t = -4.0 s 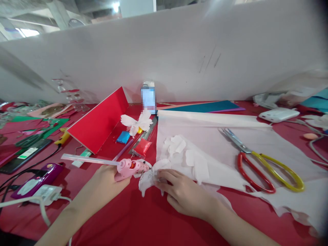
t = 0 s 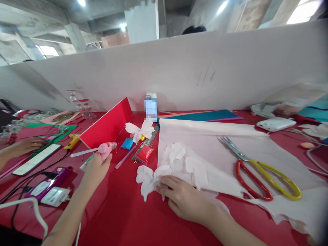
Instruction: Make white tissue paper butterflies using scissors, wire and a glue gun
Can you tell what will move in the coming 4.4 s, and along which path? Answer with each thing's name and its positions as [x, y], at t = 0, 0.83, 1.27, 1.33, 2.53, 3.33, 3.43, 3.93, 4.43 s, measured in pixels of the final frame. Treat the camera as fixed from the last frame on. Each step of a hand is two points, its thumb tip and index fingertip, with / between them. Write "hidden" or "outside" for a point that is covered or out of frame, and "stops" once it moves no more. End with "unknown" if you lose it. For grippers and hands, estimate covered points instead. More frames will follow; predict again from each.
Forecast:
left hand: [109, 154]/[105, 155] [110, 153]/[107, 157] [110, 156]/[107, 161] [109, 158]/[105, 162] [142, 191]/[144, 174] [142, 192]/[145, 175] [142, 193]/[144, 175] [140, 168]/[139, 162] [144, 164]/[143, 167]
right hand: [171, 197]/[155, 190] [170, 198]/[156, 191] [171, 198]/[155, 191] [171, 197]/[156, 191] [167, 196]/[155, 182] [167, 195]/[155, 186] [167, 195]/[155, 187] [168, 196]/[156, 187] [175, 185]/[163, 173]

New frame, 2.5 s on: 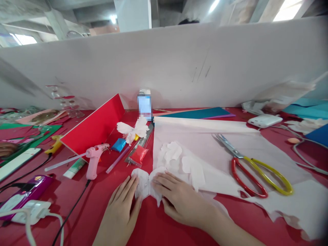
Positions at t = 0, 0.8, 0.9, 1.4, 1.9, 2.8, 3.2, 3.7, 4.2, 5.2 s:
white tissue paper butterfly: [149, 184] [150, 183] [149, 183] [149, 185] [149, 184] [167, 168] [168, 171] stops
left hand: [137, 197]/[138, 178] [136, 198]/[140, 179] [137, 198]/[139, 178] [134, 171]/[132, 165] [138, 167]/[137, 171] [154, 148]/[153, 153] [155, 150]/[153, 156] [156, 151]/[153, 157] [155, 151]/[153, 158] [159, 159]/[157, 165]
right hand: [165, 201]/[151, 187] [164, 201]/[151, 191] [164, 200]/[151, 192] [165, 201]/[151, 192] [172, 189]/[159, 177] [176, 164]/[174, 169] [177, 165]/[175, 169] [176, 165]/[173, 166] stops

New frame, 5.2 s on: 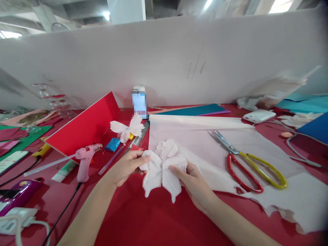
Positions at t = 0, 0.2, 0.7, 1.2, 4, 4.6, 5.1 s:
pink hot glue gun: [86, 157] [86, 157] [86, 157] [86, 157] hidden [115, 201] [113, 201]
white tissue paper butterfly: [162, 173] [161, 173] [154, 182] [147, 202] [146, 205] stops
left hand: [153, 158]/[151, 164] [153, 157]/[152, 163] [147, 165]/[147, 168] [136, 174]/[134, 175] unknown
right hand: [170, 164]/[168, 165] [170, 165]/[167, 166] [166, 172]/[167, 170] [161, 197]/[157, 194] [164, 217]/[161, 217] [164, 219]/[160, 218] [165, 220]/[159, 218]

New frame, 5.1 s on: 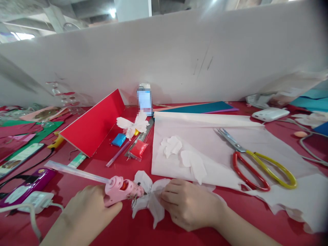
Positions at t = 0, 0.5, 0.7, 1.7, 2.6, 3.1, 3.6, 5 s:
pink hot glue gun: [120, 191] [119, 191] [119, 190] hidden [97, 139] [98, 141] stops
right hand: [168, 210]/[163, 209] [169, 210]/[164, 210] [169, 211]/[164, 210] [169, 210]/[165, 211] [169, 208]/[167, 211] [169, 209]/[167, 211] [169, 200]/[163, 200] [169, 200]/[161, 203]

